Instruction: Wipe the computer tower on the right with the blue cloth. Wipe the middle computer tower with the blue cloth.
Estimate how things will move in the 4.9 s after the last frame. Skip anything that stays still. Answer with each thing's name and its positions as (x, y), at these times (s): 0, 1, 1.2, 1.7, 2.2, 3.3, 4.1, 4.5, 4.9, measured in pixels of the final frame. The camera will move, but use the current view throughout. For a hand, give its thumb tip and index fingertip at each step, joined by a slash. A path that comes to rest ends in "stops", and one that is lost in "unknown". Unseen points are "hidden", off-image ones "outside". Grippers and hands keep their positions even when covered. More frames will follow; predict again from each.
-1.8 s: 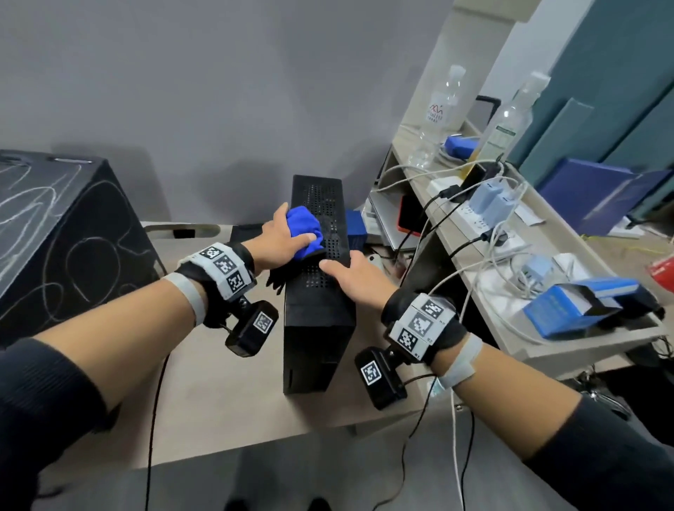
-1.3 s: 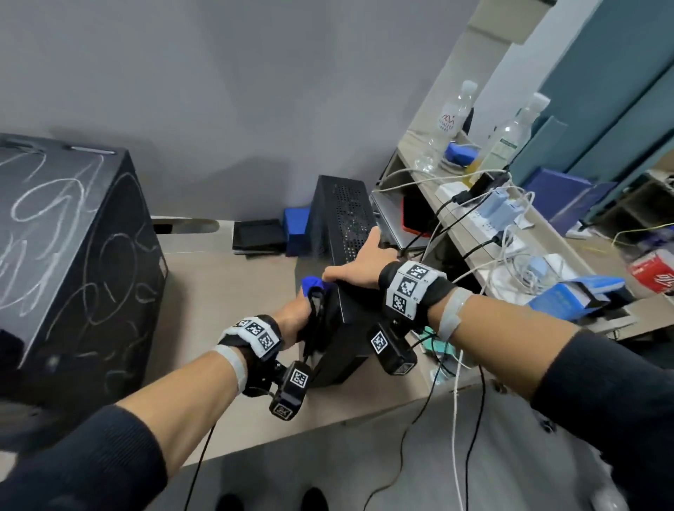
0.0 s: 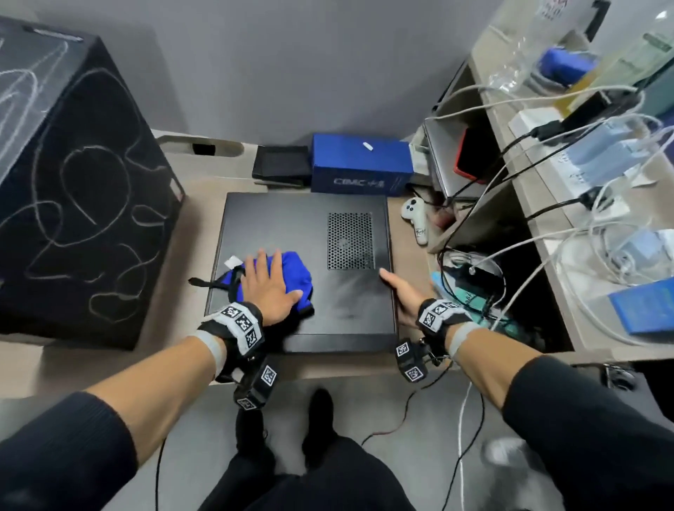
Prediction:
blue cloth: (286, 276) (302, 219) (248, 226) (229, 278) (214, 275) (340, 165) (296, 251) (172, 298) (69, 303)
slim black computer tower with vents: (305, 270) (305, 285) (298, 284) (305, 275) (299, 263) (368, 224) (355, 222) stops
left hand: (299, 290)/(273, 251) (321, 233)/(312, 199) (267, 237)/(249, 204) (241, 293)/(207, 266) (230, 279)/(200, 272) (348, 157)/(340, 169) (306, 250)/(317, 248) (182, 275)/(203, 290) outside
right hand: (379, 272)/(365, 286) (380, 274)/(376, 297) (381, 279)/(377, 295) (379, 279)/(369, 297) (357, 278)/(382, 246) (344, 214)/(404, 167) (305, 249)/(329, 212) (130, 351)/(163, 247) (84, 318)/(85, 284)

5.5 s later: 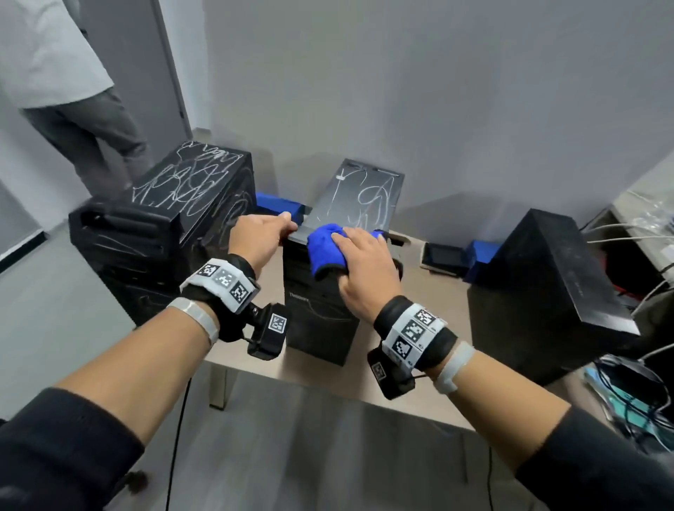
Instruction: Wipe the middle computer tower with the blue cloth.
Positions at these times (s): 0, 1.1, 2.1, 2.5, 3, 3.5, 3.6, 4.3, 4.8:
blue cloth: (326, 250) (412, 270) (365, 289) (397, 293) (420, 303) (450, 231) (410, 243) (413, 245) (404, 234)
black computer tower with front handle and stickers: (342, 253) (372, 259) (372, 263) (371, 259) (359, 261) (359, 259) (359, 260) (381, 269) (376, 271)
left hand: (289, 214)/(298, 226) (374, 265)/(365, 245) (364, 264)/(361, 247) (368, 265)/(366, 247) (367, 251)/(366, 248) (372, 226)/(375, 231) (370, 221)/(371, 232) (357, 196)/(356, 211) (360, 193)/(347, 202)
right hand: (342, 273)/(333, 242) (437, 279)/(411, 255) (351, 313)/(365, 273) (389, 312)/(400, 280) (432, 328)/(419, 297) (457, 244)/(450, 225) (423, 257)/(411, 244) (434, 248)/(415, 230) (422, 248)/(400, 231)

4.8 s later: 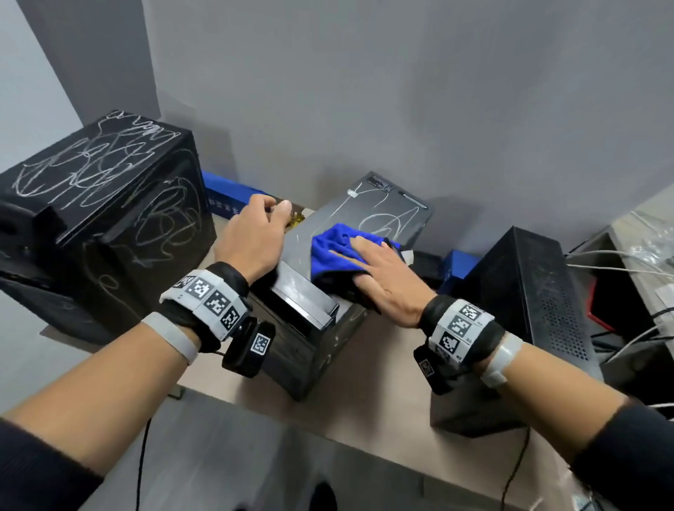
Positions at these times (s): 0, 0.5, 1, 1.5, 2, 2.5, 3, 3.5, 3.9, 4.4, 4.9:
blue cloth: (339, 253) (330, 262) (298, 222) (335, 228) (341, 190) (398, 190) (348, 261) (349, 251) (366, 217) (351, 262) (349, 252)
left hand: (287, 199)/(278, 206) (265, 188)/(260, 194) (262, 184)/(240, 181) (282, 228)/(280, 223) (273, 228)/(278, 238) (276, 226)/(278, 244) (288, 213)/(288, 227) (287, 215)/(282, 228) (283, 216)/(275, 228) (292, 217)/(278, 227) (290, 206)/(281, 216)
right hand: (357, 274)/(337, 248) (360, 294)/(330, 264) (309, 245)/(291, 224) (335, 261)/(312, 234) (334, 223)/(319, 193) (398, 213)/(395, 188) (356, 298)/(330, 275) (347, 284)/(325, 262) (363, 237)/(359, 222) (355, 292)/(339, 273) (351, 277)/(335, 255)

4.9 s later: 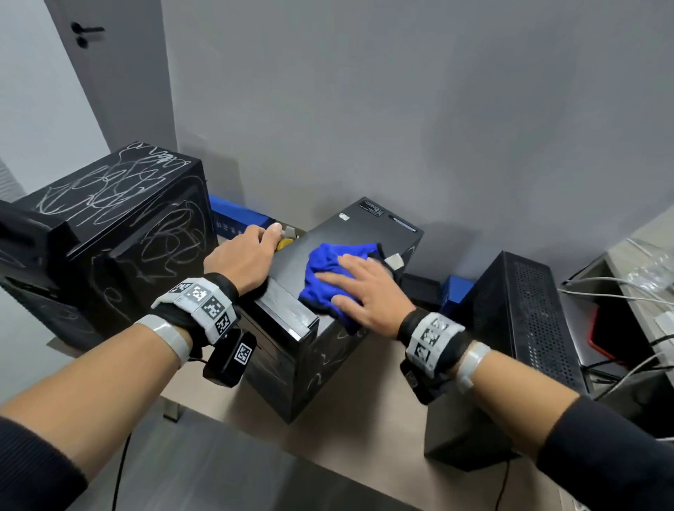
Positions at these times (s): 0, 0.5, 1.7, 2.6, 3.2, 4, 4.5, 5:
blue cloth: (335, 270) (296, 247) (409, 231) (360, 285) (356, 335) (340, 358) (409, 396) (419, 368)
black computer tower with front handle and stickers: (324, 300) (324, 297) (326, 293) (327, 295) (326, 292) (327, 303) (347, 328) (319, 333)
left hand: (277, 225)/(273, 235) (263, 207)/(242, 204) (272, 212)/(244, 207) (283, 222)/(272, 229) (291, 228)/(279, 227) (338, 296)/(287, 304) (317, 233)/(299, 274) (222, 295)/(216, 320)
right hand: (335, 294)/(323, 273) (291, 294)/(268, 264) (402, 247)/(412, 228) (329, 293)/(374, 266) (340, 320)/(340, 328) (337, 360)/(338, 348) (401, 406)/(397, 411) (414, 379)/(414, 380)

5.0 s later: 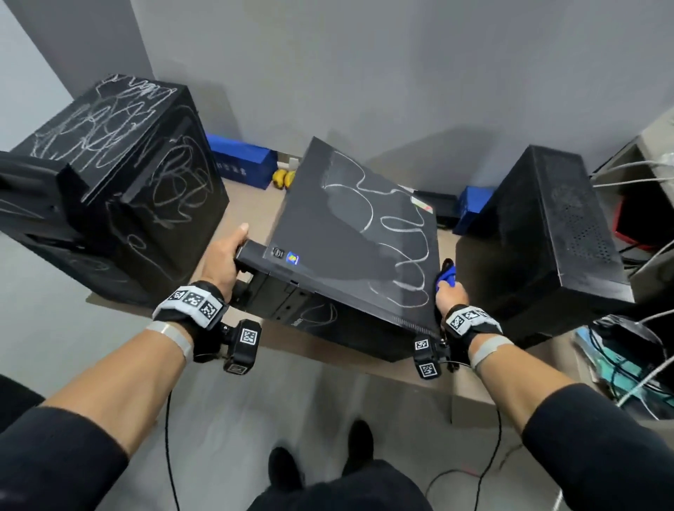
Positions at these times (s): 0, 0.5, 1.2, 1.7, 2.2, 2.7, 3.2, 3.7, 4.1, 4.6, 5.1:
blue cloth: (447, 276) (437, 264) (398, 252) (314, 287) (405, 287) (413, 293) (376, 244) (394, 244) (373, 278) (336, 288) (389, 271)
left hand: (248, 224)/(248, 249) (233, 274)/(244, 296) (258, 262)/(268, 271) (249, 248)/(264, 264) (289, 243)/(265, 252) (298, 233)/(269, 244) (296, 233)/(272, 241) (299, 262)/(272, 242) stops
right hand: (443, 286)/(442, 288) (432, 274)/(430, 278) (401, 253)/(414, 229) (292, 309)/(291, 281) (395, 302)/(400, 274) (405, 308)/(412, 280) (359, 258)/(361, 229) (382, 262)/(385, 233) (363, 300)/(358, 264) (322, 316)/(318, 276) (422, 258)/(422, 236)

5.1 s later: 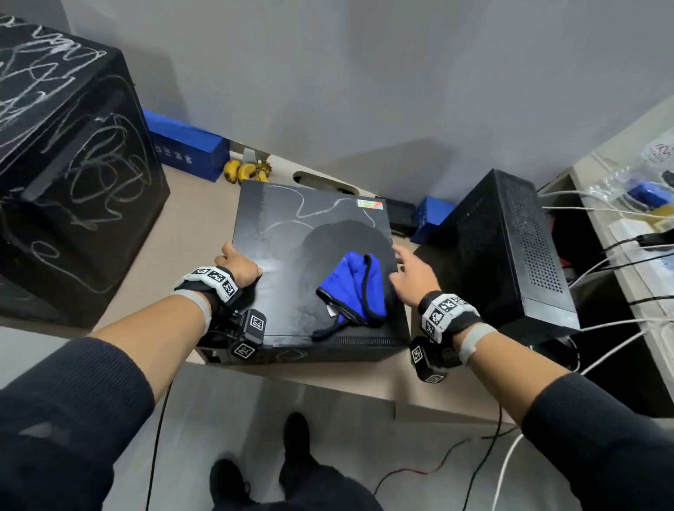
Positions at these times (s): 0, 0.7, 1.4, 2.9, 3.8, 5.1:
blue cloth: (355, 287) (307, 286) (318, 310) (265, 189) (352, 206) (377, 236)
left hand: (259, 271)/(225, 251) (257, 271)/(224, 252) (254, 240)/(240, 251) (245, 243)/(251, 228) (241, 241)/(243, 233) (241, 242)/(243, 238)
right hand: (390, 275)/(389, 251) (302, 317)/(290, 282) (320, 346)/(301, 309) (262, 209)/(253, 184) (330, 220)/(342, 198) (361, 247)/(386, 230)

